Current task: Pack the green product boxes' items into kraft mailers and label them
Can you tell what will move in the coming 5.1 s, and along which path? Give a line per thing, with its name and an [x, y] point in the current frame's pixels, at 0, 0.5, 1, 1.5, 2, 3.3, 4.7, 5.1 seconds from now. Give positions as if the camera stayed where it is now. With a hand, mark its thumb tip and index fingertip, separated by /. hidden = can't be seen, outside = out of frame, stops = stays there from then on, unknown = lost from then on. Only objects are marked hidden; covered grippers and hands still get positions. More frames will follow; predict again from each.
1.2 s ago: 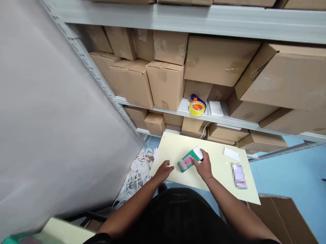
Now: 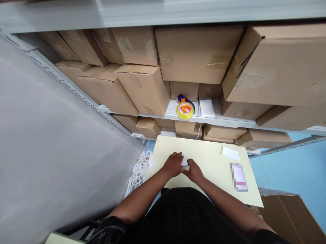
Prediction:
green product box with pink picture: [184, 163] [176, 162] [176, 158] [178, 159] [175, 156] [176, 157] [173, 159] [178, 150]
white bottle with silver cap: hidden hidden hidden hidden hidden [176, 158] [163, 150] [167, 150]
left hand: [182, 168]/[185, 160] [174, 164]/[171, 157] [171, 160]/[172, 158] [174, 163]/[176, 156] [174, 148]/[176, 144] [175, 161]/[174, 156] [156, 150]/[156, 138] [151, 146]/[153, 140]
right hand: [184, 169]/[186, 165] [177, 171]/[180, 155] [181, 161]/[179, 154] [177, 165]/[177, 152] [178, 163]/[179, 147] [184, 157]/[182, 150] [178, 165]/[181, 148] [179, 160]/[182, 148]

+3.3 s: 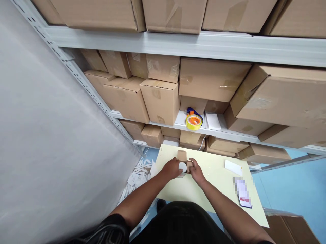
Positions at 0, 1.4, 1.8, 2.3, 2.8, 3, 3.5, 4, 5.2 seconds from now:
green product box with pink picture: [182, 167] [179, 168] [185, 160] [187, 155] stops
white bottle with silver cap: [182, 167] [175, 158] [177, 158] [186, 163] [190, 168] [194, 165] [195, 168] [194, 170] [201, 168]
left hand: [182, 171]/[180, 166] [169, 157]/[169, 146] [163, 153]/[164, 147] [170, 163]/[176, 160] [179, 166]/[192, 173] [186, 170]/[190, 167] [187, 173]/[191, 170] [185, 173]/[195, 175] [202, 185]/[194, 170]
right hand: [190, 167]/[188, 160] [184, 175]/[188, 158] [186, 170]/[189, 158] [187, 168]/[186, 161] [193, 166]/[192, 157] [193, 163]/[197, 152] [197, 163]/[195, 156] [197, 165]/[194, 160] [208, 159]/[207, 155]

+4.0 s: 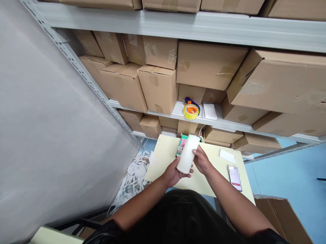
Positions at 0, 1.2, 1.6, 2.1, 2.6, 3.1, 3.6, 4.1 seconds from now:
green product box with pink picture: [182, 145] [182, 145] [182, 145] [184, 141] [188, 140] [182, 151] stops
white bottle with silver cap: [188, 154] [196, 153] [198, 154] [204, 157] [208, 155] [194, 143] [185, 153] [182, 154]
left hand: [180, 157]/[189, 159] [195, 168]/[189, 156] [195, 170]/[189, 155] [190, 142]/[183, 136] [184, 149]/[182, 135] [177, 160]/[180, 148] [176, 161]/[180, 149] [177, 161]/[177, 149]
right hand: [191, 149]/[189, 146] [202, 144]/[201, 142] [204, 145]/[204, 142] [207, 150]/[210, 147] [212, 149]/[215, 146] [198, 141]/[202, 134] [182, 157]/[185, 149] [190, 162]/[192, 163]

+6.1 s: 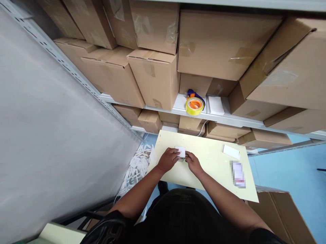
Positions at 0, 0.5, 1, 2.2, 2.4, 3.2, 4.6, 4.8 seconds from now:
green product box with pink picture: [180, 153] [181, 155] [180, 156] [163, 134] [164, 136] [167, 138] hidden hidden
left hand: [179, 157]/[181, 153] [176, 162]/[181, 155] [179, 164]/[176, 152] [165, 142]/[165, 135] [165, 144]/[165, 137] [164, 172]/[160, 167] unknown
right hand: [186, 157]/[183, 152] [184, 156]/[183, 154] [184, 165]/[182, 155] [168, 143]/[168, 137] [168, 144]/[169, 138] [187, 163]/[185, 158] outside outside

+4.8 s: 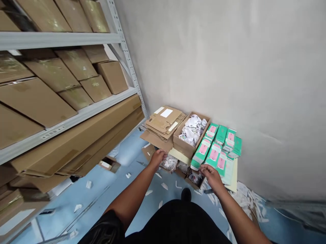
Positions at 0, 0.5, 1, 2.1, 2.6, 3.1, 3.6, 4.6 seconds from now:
kraft mailer box with white labels: [164, 119] [164, 119] [163, 117] [152, 125] [143, 133] [129, 113] [158, 118] [272, 230]
kraft mailer box with white labels: hidden hidden hidden hidden hidden [151, 125] [157, 126] [179, 129]
left hand: [167, 151]/[166, 152] [162, 130]/[159, 131] [157, 124]/[156, 125] [135, 127]/[139, 126] [126, 126]/[129, 126] [111, 117]/[114, 117] [137, 116]/[142, 113] [256, 187]/[260, 192]
right hand: [201, 168]/[200, 167] [187, 140]/[186, 140] [170, 130]/[171, 131] [171, 116]/[168, 120] [161, 127]/[164, 131] [159, 131]/[163, 132] [171, 121]/[175, 121] outside

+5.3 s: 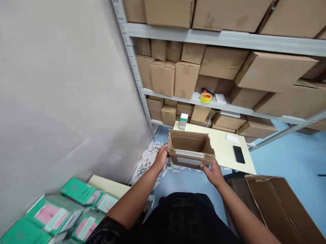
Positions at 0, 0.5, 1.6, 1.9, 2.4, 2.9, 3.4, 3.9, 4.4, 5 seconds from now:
kraft mailer box with white labels: [191, 149] [214, 136] [211, 134] [212, 133] [213, 134] [212, 134] [209, 135] [208, 138] stops
left hand: [169, 145]/[173, 144] [203, 130]/[199, 132] [202, 129]/[204, 128] [202, 128]/[205, 127] [204, 132]/[205, 129] [204, 131]/[206, 129] [201, 133]/[203, 130] [200, 135]/[202, 132] stops
right hand: [202, 165]/[205, 155] [227, 141]/[224, 141] [231, 139]/[224, 139] [224, 138]/[225, 138] [222, 137]/[225, 136] [222, 137]/[225, 135] [219, 138]/[221, 136] [218, 139]/[219, 139] [219, 121]/[219, 122] [207, 98]/[209, 97]

